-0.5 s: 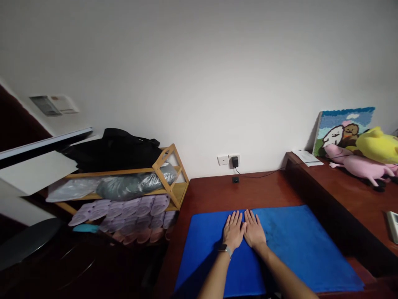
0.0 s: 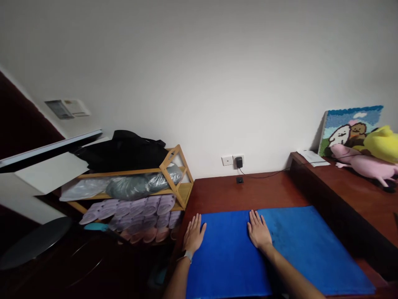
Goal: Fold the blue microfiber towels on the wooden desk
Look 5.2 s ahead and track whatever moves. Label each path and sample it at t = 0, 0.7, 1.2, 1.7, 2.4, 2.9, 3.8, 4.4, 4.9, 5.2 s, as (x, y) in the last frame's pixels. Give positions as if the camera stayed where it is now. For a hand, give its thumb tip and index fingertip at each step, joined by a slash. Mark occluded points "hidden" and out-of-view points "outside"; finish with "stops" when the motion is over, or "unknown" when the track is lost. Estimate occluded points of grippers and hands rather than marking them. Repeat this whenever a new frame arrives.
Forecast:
left hand: (205, 224)/(201, 214) (252, 223)/(249, 212) (232, 224)/(228, 213) (209, 225)/(204, 213) (251, 238)/(247, 222) (214, 235)/(209, 221) (206, 233)/(202, 221) (252, 241)/(249, 225) (204, 247)/(200, 232) (202, 249)/(196, 233)

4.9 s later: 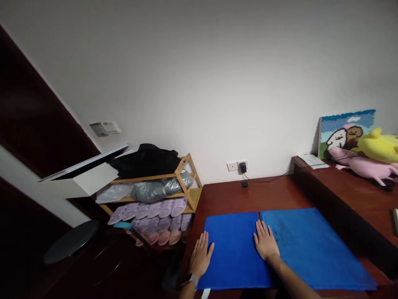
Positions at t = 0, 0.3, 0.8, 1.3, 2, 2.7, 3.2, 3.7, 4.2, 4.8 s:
dark blue microfiber towel: (234, 248) (234, 248) (234, 248) (234, 248) (234, 248) (234, 248) (234, 248) (234, 248) (229, 253) outside
left hand: (214, 244)/(210, 231) (211, 246)/(206, 232) (212, 245)/(206, 231) (258, 252)/(254, 233) (212, 257)/(206, 242) (248, 266)/(244, 245) (209, 263)/(206, 247) (203, 295)/(205, 276) (188, 293)/(194, 285) outside
right hand: (255, 234)/(256, 223) (255, 235)/(257, 224) (256, 246)/(257, 232) (257, 248)/(255, 233) (256, 248)/(257, 234) (258, 264)/(259, 247) (256, 260)/(257, 245) (270, 293)/(258, 275) (267, 289)/(258, 281) outside/(329, 278)

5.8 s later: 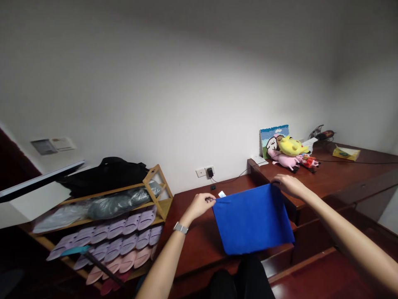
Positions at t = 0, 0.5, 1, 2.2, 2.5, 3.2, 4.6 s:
dark blue microfiber towel: (253, 220) (251, 204) (253, 219) (234, 222) (217, 226) stops
left hand: (215, 201)/(217, 201) (228, 221)/(232, 221) (232, 248)/(238, 248) (219, 254)/(224, 240) (197, 260)/(203, 246) (191, 270)/(199, 249) (201, 256)/(195, 245)
right hand: (273, 182)/(271, 184) (283, 204)/(277, 203) (287, 230)/(283, 230) (251, 234)/(249, 224) (235, 242)/(233, 231) (241, 243)/(239, 231) (240, 236)/(242, 226)

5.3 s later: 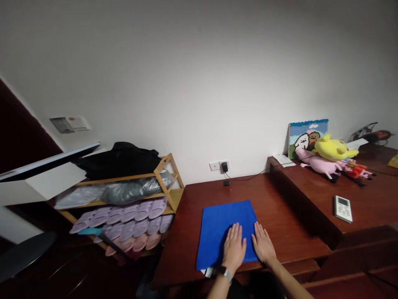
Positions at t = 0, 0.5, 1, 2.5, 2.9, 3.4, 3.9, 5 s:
left hand: (243, 239)/(241, 225) (227, 236)/(221, 225) (210, 238)/(202, 228) (211, 227)/(204, 219) (211, 227)/(204, 220) (235, 220)/(233, 210) (221, 216)/(215, 209) (244, 208)/(243, 202)
right hand: (253, 235)/(255, 223) (253, 235)/(255, 224) (251, 225)/(252, 216) (250, 222)/(251, 214) (246, 212)/(248, 204) (246, 212)/(248, 205) (246, 212)/(249, 204) (246, 208)/(247, 201)

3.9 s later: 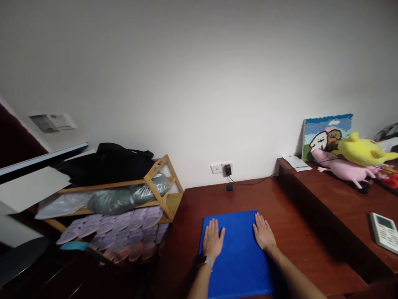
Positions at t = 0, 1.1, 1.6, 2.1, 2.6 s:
left hand: (224, 229)/(217, 220) (251, 220)/(250, 212) (213, 221)/(210, 213) (201, 227)/(199, 220) (182, 274)/(183, 260)
right hand: (254, 224)/(256, 215) (253, 220)/(254, 211) (253, 220)/(254, 211) (252, 219)/(254, 210) (287, 264)/(280, 257)

